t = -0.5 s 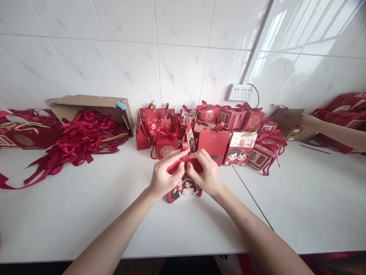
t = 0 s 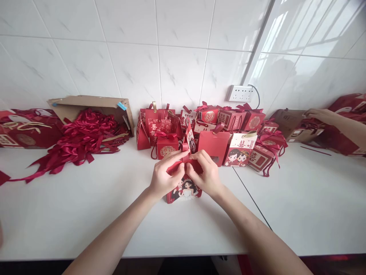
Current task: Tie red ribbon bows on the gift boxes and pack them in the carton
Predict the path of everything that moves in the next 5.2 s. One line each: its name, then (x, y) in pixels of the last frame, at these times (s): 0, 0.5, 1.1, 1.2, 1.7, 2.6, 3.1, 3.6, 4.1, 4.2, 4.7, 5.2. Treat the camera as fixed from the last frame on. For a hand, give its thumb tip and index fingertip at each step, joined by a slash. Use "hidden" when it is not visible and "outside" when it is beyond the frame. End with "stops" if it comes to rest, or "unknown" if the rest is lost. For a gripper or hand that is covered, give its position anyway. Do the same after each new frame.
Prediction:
right hand: (188, 164)/(187, 164) (188, 164)/(188, 164) (190, 163)/(188, 165) (190, 163)/(189, 165) (190, 162)/(189, 166) (189, 164)/(187, 167) (188, 164)/(187, 169) (190, 162)/(189, 153) (189, 163)/(190, 154) (189, 163)/(189, 154) (190, 161)/(189, 158) (189, 162)/(190, 163)

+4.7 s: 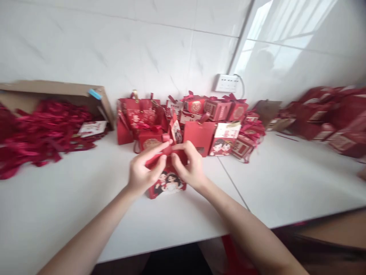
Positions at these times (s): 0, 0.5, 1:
right hand: (172, 153)/(171, 150) (171, 154)/(172, 155) (172, 155)/(173, 158)

